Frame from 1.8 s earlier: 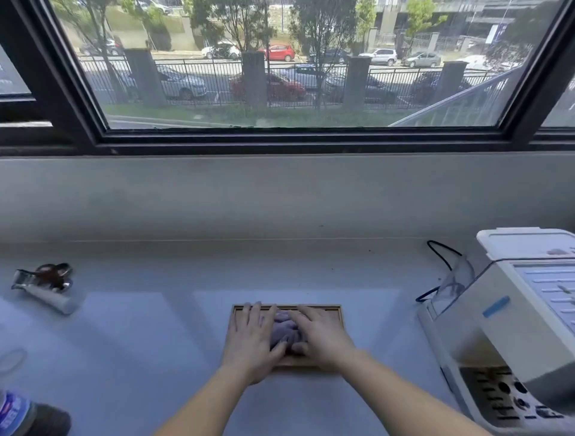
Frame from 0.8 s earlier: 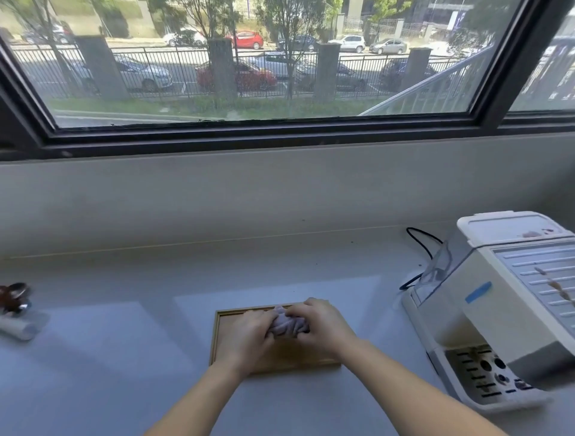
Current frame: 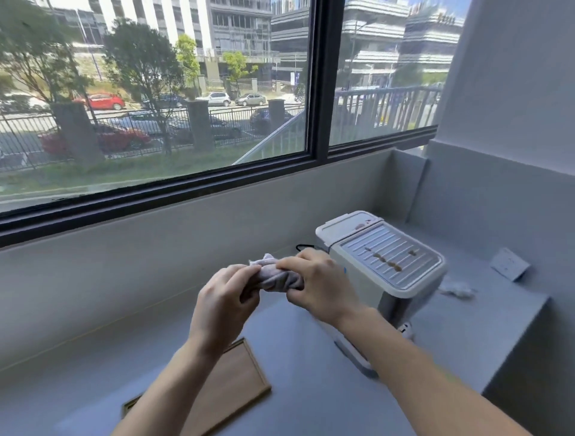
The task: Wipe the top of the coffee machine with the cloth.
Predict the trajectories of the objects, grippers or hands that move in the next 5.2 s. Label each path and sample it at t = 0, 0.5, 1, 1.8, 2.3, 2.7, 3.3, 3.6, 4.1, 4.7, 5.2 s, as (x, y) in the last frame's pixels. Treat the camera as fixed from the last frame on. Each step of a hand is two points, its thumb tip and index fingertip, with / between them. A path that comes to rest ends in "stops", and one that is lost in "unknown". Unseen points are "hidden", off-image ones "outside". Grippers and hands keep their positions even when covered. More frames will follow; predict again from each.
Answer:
grey cloth: (276, 276) (390, 227) (442, 247) (414, 245) (413, 251) (413, 237) (403, 247) (396, 247) (393, 236) (378, 250) (394, 230)
left hand: (248, 294)/(255, 270) (361, 239)/(368, 219) (419, 265)/(405, 250) (415, 280)/(408, 282) (416, 282)/(408, 284) (412, 282)/(406, 284) stops
right hand: (292, 289)/(277, 265) (409, 242)/(392, 215) (458, 252)/(446, 239) (419, 253)/(402, 237) (418, 257)/(406, 252) (414, 235)/(403, 233) (410, 253)/(390, 241) (405, 260)/(383, 245) (395, 236)/(379, 224) (383, 248)/(366, 247) (398, 233)/(386, 218)

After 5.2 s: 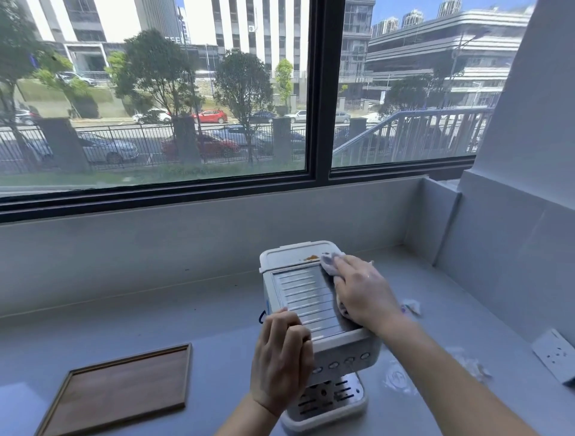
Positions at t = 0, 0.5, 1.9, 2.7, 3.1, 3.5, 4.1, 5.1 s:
grey cloth: (334, 269) (315, 313) (339, 251) (288, 257) (299, 309) (311, 313) (326, 327) (346, 284)
left hand: (306, 335)/(306, 336) (318, 314)/(299, 270) (334, 252)/(340, 247) (288, 270)/(290, 262) (296, 329)/(301, 306) (318, 347)/(322, 328) (311, 289)/(310, 276) (329, 310)/(313, 285)
right hand: (337, 273)/(334, 253) (329, 280)/(316, 259) (342, 288)/(334, 277) (344, 288)/(336, 288) (345, 290)/(337, 292) (346, 290)/(341, 296) (313, 349)/(314, 303) (345, 279)/(344, 277)

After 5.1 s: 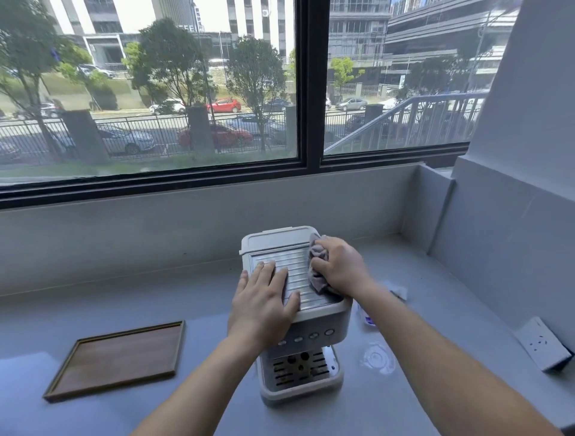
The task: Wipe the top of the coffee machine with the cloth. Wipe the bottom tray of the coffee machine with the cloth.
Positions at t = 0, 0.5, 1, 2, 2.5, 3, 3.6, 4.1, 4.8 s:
grey cloth: (318, 266) (311, 248) (323, 281) (353, 414) (336, 390) (333, 402) (337, 385) (321, 367) (324, 375)
left hand: (296, 289)/(285, 266) (294, 289)/(283, 264) (291, 286)/(288, 273) (253, 392)/(239, 358) (282, 395)/(256, 364) stops
right hand: (316, 261)/(317, 259) (310, 237)/(311, 236) (324, 284)/(316, 273) (353, 409)/(335, 386) (330, 386)/(330, 357) (331, 401)/(325, 374) (333, 373)/(325, 367) (314, 352)/(310, 358) (315, 364)/(309, 357)

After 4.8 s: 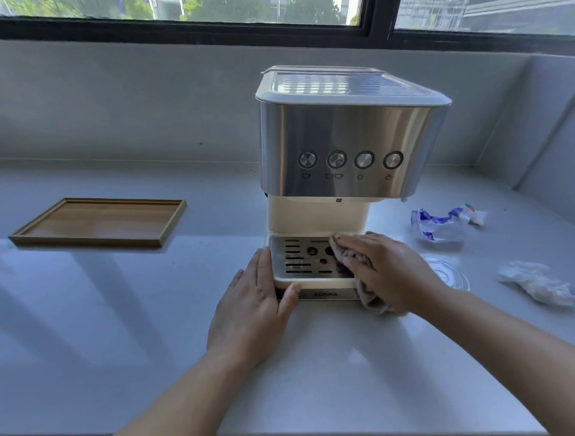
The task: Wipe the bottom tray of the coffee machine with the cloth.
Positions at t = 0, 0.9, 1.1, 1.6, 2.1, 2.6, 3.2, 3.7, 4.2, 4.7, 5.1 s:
grey cloth: (358, 274) (327, 268) (338, 270) (351, 263) (337, 263) (329, 259) (343, 262) (369, 268) (318, 263) (304, 266) (294, 270)
left hand: (293, 281)/(268, 242) (293, 283)/(266, 242) (294, 282)/(266, 243) (293, 281)/(267, 242) (294, 281)/(270, 244) (295, 281)/(270, 243) (290, 289)/(271, 240) (369, 269)/(361, 247) (306, 264)/(311, 250) (289, 279)/(296, 266) (283, 281)/(288, 259)
right hand: (346, 255)/(338, 248) (322, 274)/(306, 257) (336, 255)/(328, 255) (338, 234)/(351, 234) (330, 255)/(333, 241) (325, 268)/(332, 249) (347, 285)/(376, 233) (393, 279)/(380, 249) (369, 266)/(372, 251) (358, 263)/(372, 247) (341, 274)/(375, 243)

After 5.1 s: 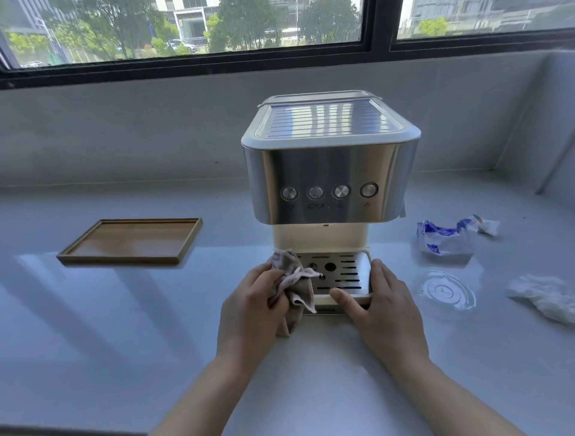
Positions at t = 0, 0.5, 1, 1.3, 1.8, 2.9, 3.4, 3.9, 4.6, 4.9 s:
grey cloth: (294, 286) (272, 272) (267, 248) (262, 265) (301, 342) (392, 292) (391, 305) (359, 350) (270, 345) (211, 327)
left hand: (283, 297)/(287, 276) (262, 274)/(267, 279) (258, 243)/(264, 236) (247, 265)/(259, 259) (289, 372)/(291, 342) (306, 301)/(284, 264) (305, 302)/(283, 264) (300, 301)/(283, 263) (201, 330)/(195, 289) (189, 330)/(193, 291)
right hand: (337, 291)/(375, 258) (337, 290)/(373, 258) (335, 289)/(364, 284) (334, 290)/(369, 278) (336, 287)/(371, 278) (407, 311)/(394, 297) (408, 322)/(391, 311) (363, 361)/(359, 337) (271, 381)/(273, 329) (214, 340)/(215, 312)

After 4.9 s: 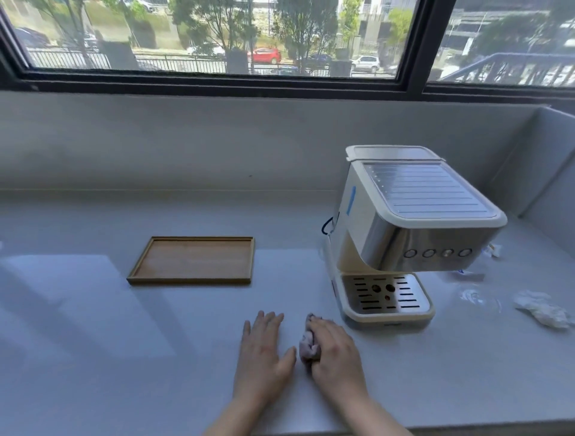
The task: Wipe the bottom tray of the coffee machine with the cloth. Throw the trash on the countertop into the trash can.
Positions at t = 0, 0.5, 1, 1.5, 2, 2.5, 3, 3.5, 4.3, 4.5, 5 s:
grey cloth: (309, 344) (265, 320) (236, 301) (219, 305) (218, 317) (228, 325) (228, 325) (228, 325) hidden hidden hidden
crumpled white tissue: (543, 310) (543, 310) (543, 310) (543, 310) (543, 310) (543, 310) (543, 310) (543, 310) (543, 310) (543, 310) (537, 321)
left hand: (292, 347)/(280, 312) (270, 357)/(251, 290) (236, 326)/(241, 303) (209, 320)/(211, 305) (209, 340)/(211, 290) (243, 317)/(247, 272) (390, 354)/(380, 291) (557, 383)/(534, 315) (520, 311)/(493, 274) (512, 312)/(482, 277) (504, 322)/(475, 290)
right hand: (311, 354)/(306, 331) (276, 336)/(256, 316) (242, 308)/(235, 286) (243, 306)/(236, 302) (238, 329)/(232, 297) (270, 322)/(280, 290) (409, 356)/(410, 316) outside (554, 309)/(560, 295) (541, 300)/(548, 284) (561, 327)/(550, 325)

